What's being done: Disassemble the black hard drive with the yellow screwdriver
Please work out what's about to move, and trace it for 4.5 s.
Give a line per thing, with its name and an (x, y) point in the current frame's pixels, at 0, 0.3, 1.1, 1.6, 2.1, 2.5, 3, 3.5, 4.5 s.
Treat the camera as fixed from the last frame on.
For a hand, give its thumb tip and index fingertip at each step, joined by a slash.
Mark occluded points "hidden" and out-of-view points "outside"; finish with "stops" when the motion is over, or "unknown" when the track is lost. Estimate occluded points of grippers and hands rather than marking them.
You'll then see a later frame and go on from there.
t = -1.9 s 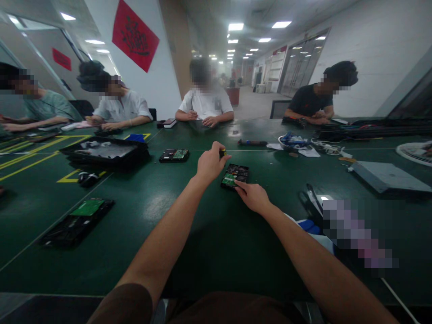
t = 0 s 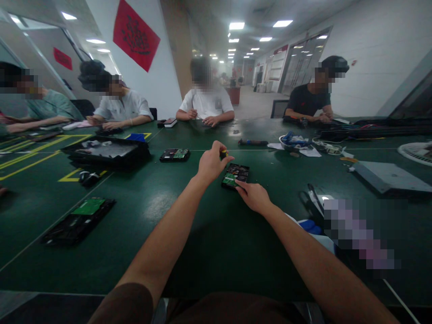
left hand: (232, 158)/(227, 149) (230, 156)/(231, 149) (234, 154)/(232, 152) (225, 149)/(228, 154) (225, 151)/(228, 154) (230, 149)/(226, 150) (225, 149)/(228, 147) (230, 159)/(230, 149) (233, 158)/(228, 151)

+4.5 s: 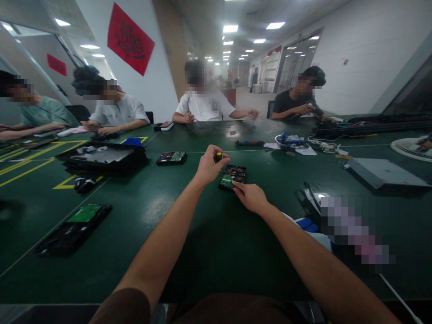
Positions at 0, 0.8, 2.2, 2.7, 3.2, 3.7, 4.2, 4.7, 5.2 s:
left hand: (229, 159)/(223, 152) (227, 152)/(225, 153) stops

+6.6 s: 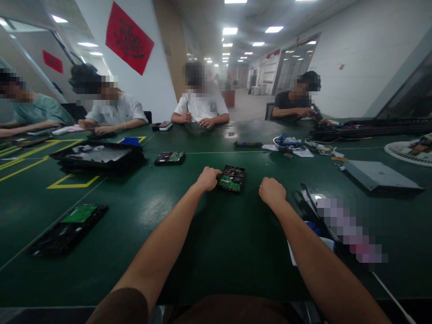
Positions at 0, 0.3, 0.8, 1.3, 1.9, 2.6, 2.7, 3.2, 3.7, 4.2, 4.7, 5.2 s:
yellow and black screwdriver: hidden (210, 168) (210, 167) (210, 167) (210, 166) (211, 167) (211, 166) (211, 166) (206, 165) (205, 165) (208, 161) (211, 155)
black hard drive with green circuit board: (232, 178) (234, 179) (234, 179) (234, 178) (233, 178) (235, 179) (235, 179) (235, 179) (231, 186) (229, 187) (232, 187) (235, 186)
left hand: (214, 179)/(222, 174) (213, 179)/(224, 172) (214, 179)/(225, 173) (214, 178)/(224, 174) (214, 179)/(224, 174) (213, 179)/(224, 175) (213, 179)/(223, 174) (211, 179)/(223, 175) (208, 174)/(218, 172) (209, 176)/(218, 177) (210, 167)/(216, 165) (219, 157)/(217, 148)
right hand: (262, 185)/(263, 184) (257, 183)/(258, 183) (231, 182)/(231, 182) (228, 184)/(229, 184) (231, 178)/(231, 179) (254, 179)/(254, 180) (258, 177)/(257, 178) (243, 168)/(245, 165) (238, 184)/(248, 181) (225, 200)/(226, 181) (229, 197)/(229, 182) (231, 198)/(232, 181)

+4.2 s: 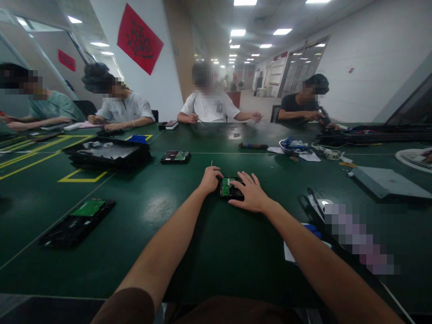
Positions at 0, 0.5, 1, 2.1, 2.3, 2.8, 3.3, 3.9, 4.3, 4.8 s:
yellow and black screwdriver: (211, 165) (214, 161) (219, 155) (226, 159) (227, 160) (228, 160) (228, 160) (232, 161) stops
left hand: (215, 176)/(223, 177) (216, 167)/(222, 165) (226, 157)/(224, 149) (233, 161)/(233, 153) (234, 162)/(234, 154) (235, 163)/(235, 155) (235, 163)/(236, 155) (238, 164)/(240, 157) (241, 165)/(241, 158) (241, 166)/(244, 158)

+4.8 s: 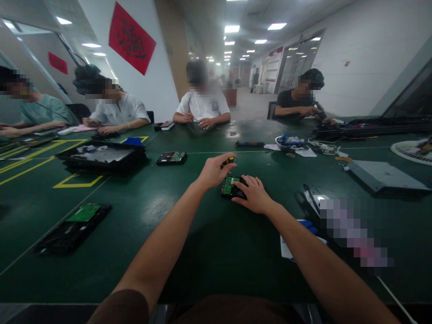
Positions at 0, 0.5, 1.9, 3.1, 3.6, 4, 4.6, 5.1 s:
left hand: (235, 165)/(238, 157) (232, 158)/(234, 159) (226, 155)/(226, 157) stops

